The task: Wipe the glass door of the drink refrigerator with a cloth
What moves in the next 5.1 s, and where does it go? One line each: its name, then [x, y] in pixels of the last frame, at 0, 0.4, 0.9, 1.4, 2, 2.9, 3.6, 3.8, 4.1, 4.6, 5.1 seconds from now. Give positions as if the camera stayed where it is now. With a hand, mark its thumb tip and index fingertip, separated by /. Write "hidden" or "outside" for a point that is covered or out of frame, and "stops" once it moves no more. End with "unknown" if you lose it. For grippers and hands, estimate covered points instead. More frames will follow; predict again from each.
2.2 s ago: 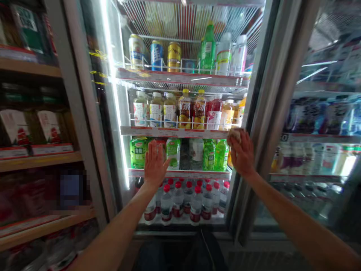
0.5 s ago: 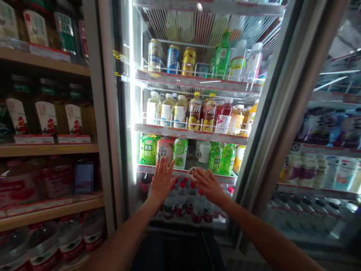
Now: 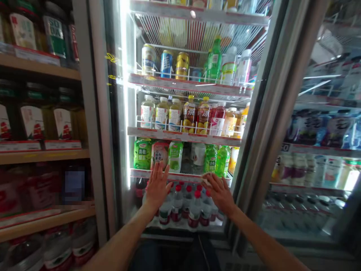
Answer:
crumpled whitish cloth: [207, 180] [235, 166] [228, 162] [207, 158] [187, 173] [220, 191] [224, 160] [205, 191] [199, 164] [183, 175] [183, 166]
left hand: [170, 180]/[169, 166] [172, 181]/[170, 167] [172, 185]/[170, 169] [172, 199]/[174, 182] [169, 194]/[170, 180] [178, 188]/[180, 171] [174, 197]/[180, 182] [173, 200]/[180, 186] [171, 202]/[178, 188] [168, 201]/[173, 187] [193, 174]/[189, 164]
right hand: [212, 185]/[202, 178] [233, 175]/[233, 165] [227, 171]/[225, 161] [209, 168]/[203, 160] [196, 179]/[184, 175] [226, 195]/[216, 188] [223, 174]/[218, 163] [211, 197]/[201, 191] [200, 178]/[193, 169] [187, 182]/[178, 174] [195, 178]/[197, 164]

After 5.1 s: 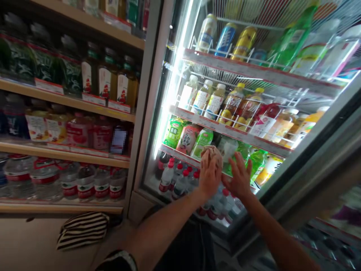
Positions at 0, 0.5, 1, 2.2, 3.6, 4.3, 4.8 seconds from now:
crumpled whitish cloth: [211, 155] [163, 139] [158, 133] [195, 144] [187, 115] [203, 129] [203, 120]
left hand: [220, 166]/[218, 155] [171, 146]/[171, 138] [168, 139]/[167, 129] [194, 153]/[203, 145] [189, 125]/[195, 114] [198, 138]/[208, 132] [199, 129]/[209, 121]
right hand: [221, 171]/[230, 158] [240, 165]/[245, 154] stops

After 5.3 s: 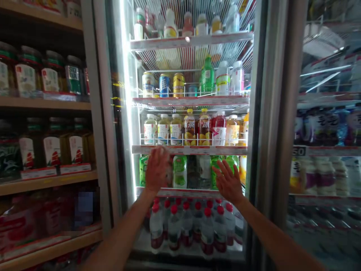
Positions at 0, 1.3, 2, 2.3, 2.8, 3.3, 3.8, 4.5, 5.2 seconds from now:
crumpled whitish cloth: [161, 154] [151, 174] [148, 183] [163, 176] [165, 157] [170, 151] [180, 152] [147, 139] [168, 138]
left hand: [167, 164]/[171, 154] [159, 184]/[158, 171] [158, 189]/[155, 177] [164, 187]/[171, 177] [168, 167]/[172, 156] [173, 161]/[176, 151] [179, 162]/[186, 154] [157, 147]/[156, 137] [174, 149]/[173, 135]

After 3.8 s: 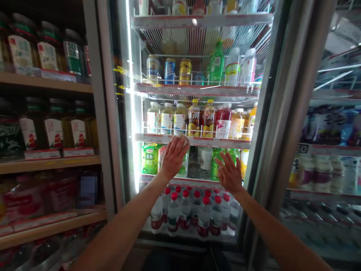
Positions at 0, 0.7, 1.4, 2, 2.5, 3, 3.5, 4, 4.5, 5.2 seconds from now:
crumpled whitish cloth: [183, 142] [151, 127] [172, 127] [179, 127] [209, 127] [242, 134] [244, 147] [243, 157] [247, 159] [213, 163]
left hand: [181, 152]/[189, 144] [160, 136]/[160, 125] [177, 139]/[178, 125] [172, 151]/[159, 133] [173, 149]/[159, 132] [173, 150]/[160, 133] [175, 155]/[163, 140] [177, 161]/[167, 144] [176, 161]/[167, 144] [177, 169]/[170, 150]
right hand: [219, 169]/[215, 159] [218, 169]/[214, 160] [217, 168]/[214, 158] [169, 139]/[168, 128] [201, 136]/[200, 126] [237, 138]/[243, 126] [239, 150]/[243, 139] [236, 157]/[240, 147] [240, 160]/[245, 150] [210, 171]/[206, 161]

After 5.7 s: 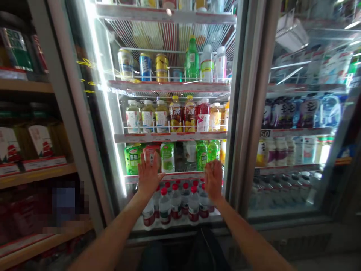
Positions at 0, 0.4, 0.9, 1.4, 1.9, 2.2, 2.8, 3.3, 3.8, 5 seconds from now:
crumpled whitish cloth: [212, 167] [221, 174] [223, 156] [223, 144] [208, 134] [226, 121] [214, 109] [193, 106] [184, 105] [102, 91]
left hand: [164, 171]/[156, 153] [165, 174]/[157, 158] [165, 174]/[157, 158] [163, 175]/[158, 160] [160, 153]/[152, 135] [160, 155]/[152, 135] [159, 154]/[153, 135] [147, 141]/[131, 125] [146, 143]/[133, 127] [101, 157]/[96, 141]
right hand: [208, 174]/[207, 164] [217, 179]/[218, 169] [217, 160]/[220, 149] [217, 149]/[220, 138] [205, 141]/[205, 130] [217, 128]/[221, 115] [208, 117]/[209, 106] [191, 116]/[189, 103] [184, 117]/[179, 107] [109, 105]/[95, 96]

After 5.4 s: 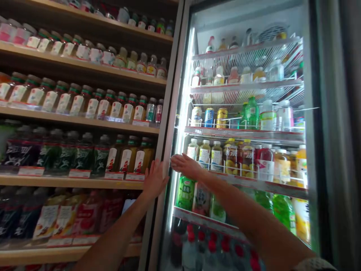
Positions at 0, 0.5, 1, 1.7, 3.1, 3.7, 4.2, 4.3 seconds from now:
crumpled whitish cloth: [175, 162] [222, 140] [268, 139] [304, 160] [303, 184] [279, 189] [257, 199] [253, 217]
left hand: [165, 175]/[162, 162] [193, 170]/[190, 156] [221, 174]/[217, 157] [238, 190]/[237, 168] [239, 216]/[240, 190] [234, 222]/[239, 199] [222, 219]/[225, 196] [220, 220]/[224, 197]
right hand: [180, 166]/[172, 163] [224, 149]/[216, 141] [265, 151]/[257, 141] [302, 170]/[295, 158] [300, 201]/[295, 184] [282, 208]/[270, 193] [264, 217]/[251, 201] [261, 228]/[245, 212]

